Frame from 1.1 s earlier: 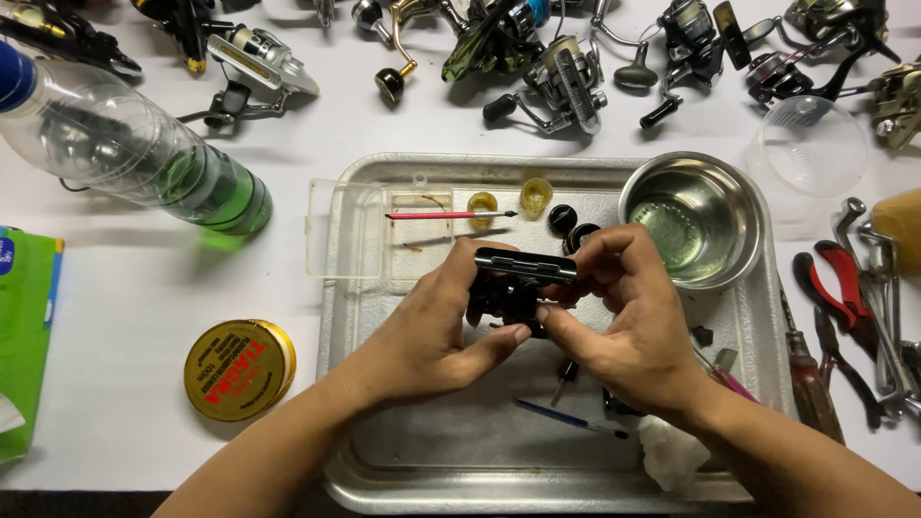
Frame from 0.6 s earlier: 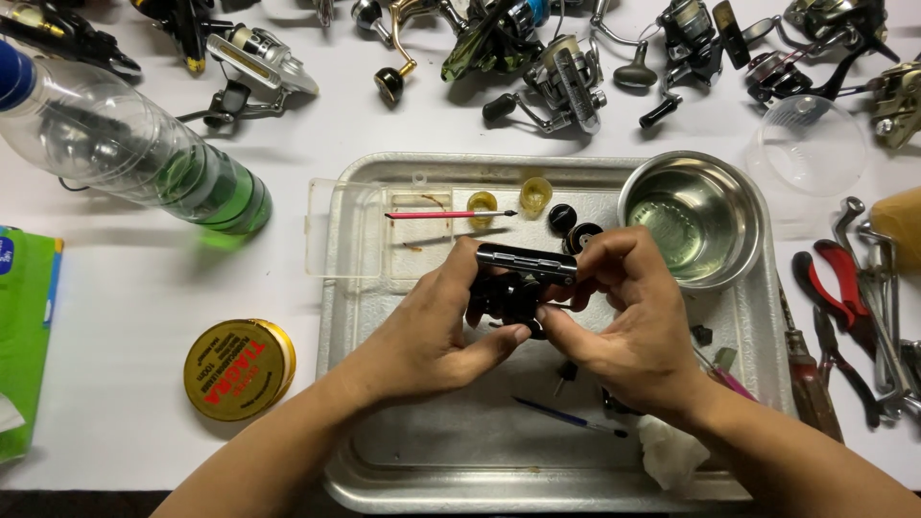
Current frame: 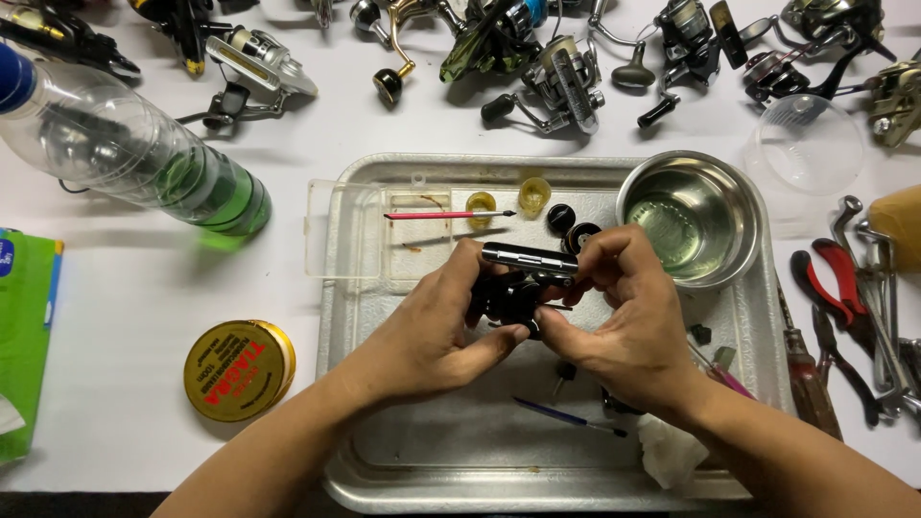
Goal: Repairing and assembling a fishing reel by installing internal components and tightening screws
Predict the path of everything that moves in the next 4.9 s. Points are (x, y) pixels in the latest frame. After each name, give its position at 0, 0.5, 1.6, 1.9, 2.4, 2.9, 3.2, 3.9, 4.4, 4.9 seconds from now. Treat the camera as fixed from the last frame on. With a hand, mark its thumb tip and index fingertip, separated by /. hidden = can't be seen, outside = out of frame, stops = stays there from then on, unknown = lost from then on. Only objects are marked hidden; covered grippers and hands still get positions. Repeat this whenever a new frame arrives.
black spinning reel body: (511, 292) (508, 291) (508, 292) (508, 292) (493, 276) (466, 248) (474, 250) (475, 260) stops
left hand: (522, 335)/(489, 288) (521, 328)/(502, 274) (520, 331)/(511, 256) (522, 329)/(495, 280) (511, 308)/(486, 252) (485, 273)/(457, 219) (488, 282)/(487, 231) (481, 291)/(471, 243) stops
right hand: (545, 312)/(583, 271) (542, 310)/(582, 265) (543, 306)/(577, 271) (543, 307)/(585, 272) (562, 282)/(590, 255) (661, 266)/(649, 259) outside (913, 295)/(920, 295) outside (915, 302)/(911, 308)

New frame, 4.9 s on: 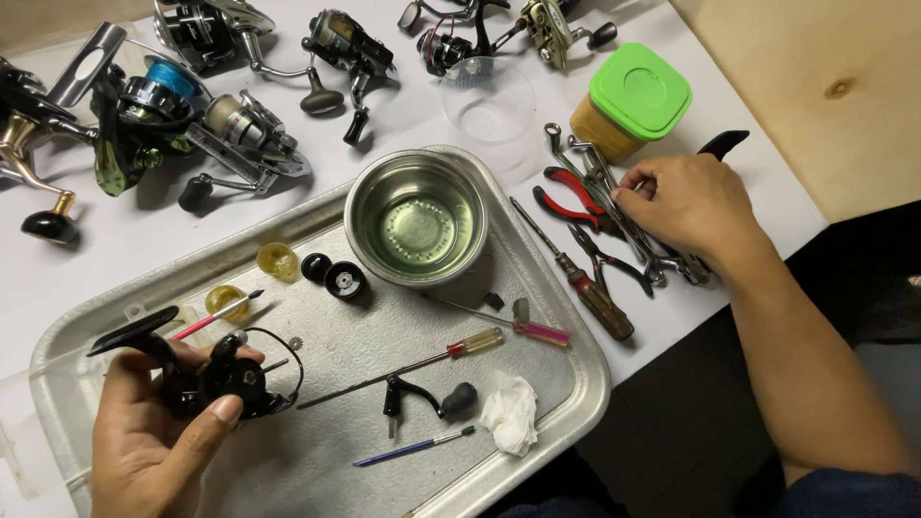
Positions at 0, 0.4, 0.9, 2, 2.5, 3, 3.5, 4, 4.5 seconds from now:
black spinning reel body: (210, 380) (217, 380) (219, 378) (173, 402) (154, 424) (153, 436) (169, 462) (193, 457) (167, 419)
silver offset ring wrench: (630, 206) (631, 212) (640, 194) (439, 346) (377, 411) (374, 419) (385, 415) (391, 392) (385, 397)
left hand: (227, 402)/(193, 363) (236, 404)/(196, 365) (243, 401)/(206, 360) (195, 432)/(119, 388) (187, 451)/(100, 402) (181, 470)/(135, 432) (156, 503)/(177, 419) (170, 490)/(197, 412) (205, 436)/(111, 398)
right hand: (620, 193)/(627, 195) (620, 196)/(627, 208) (626, 191)/(630, 173) (437, 358)/(432, 360) (360, 415)/(363, 423) (356, 424)/(361, 434) (362, 425)/(374, 437) (374, 401)/(383, 409) (369, 401)/(373, 408)

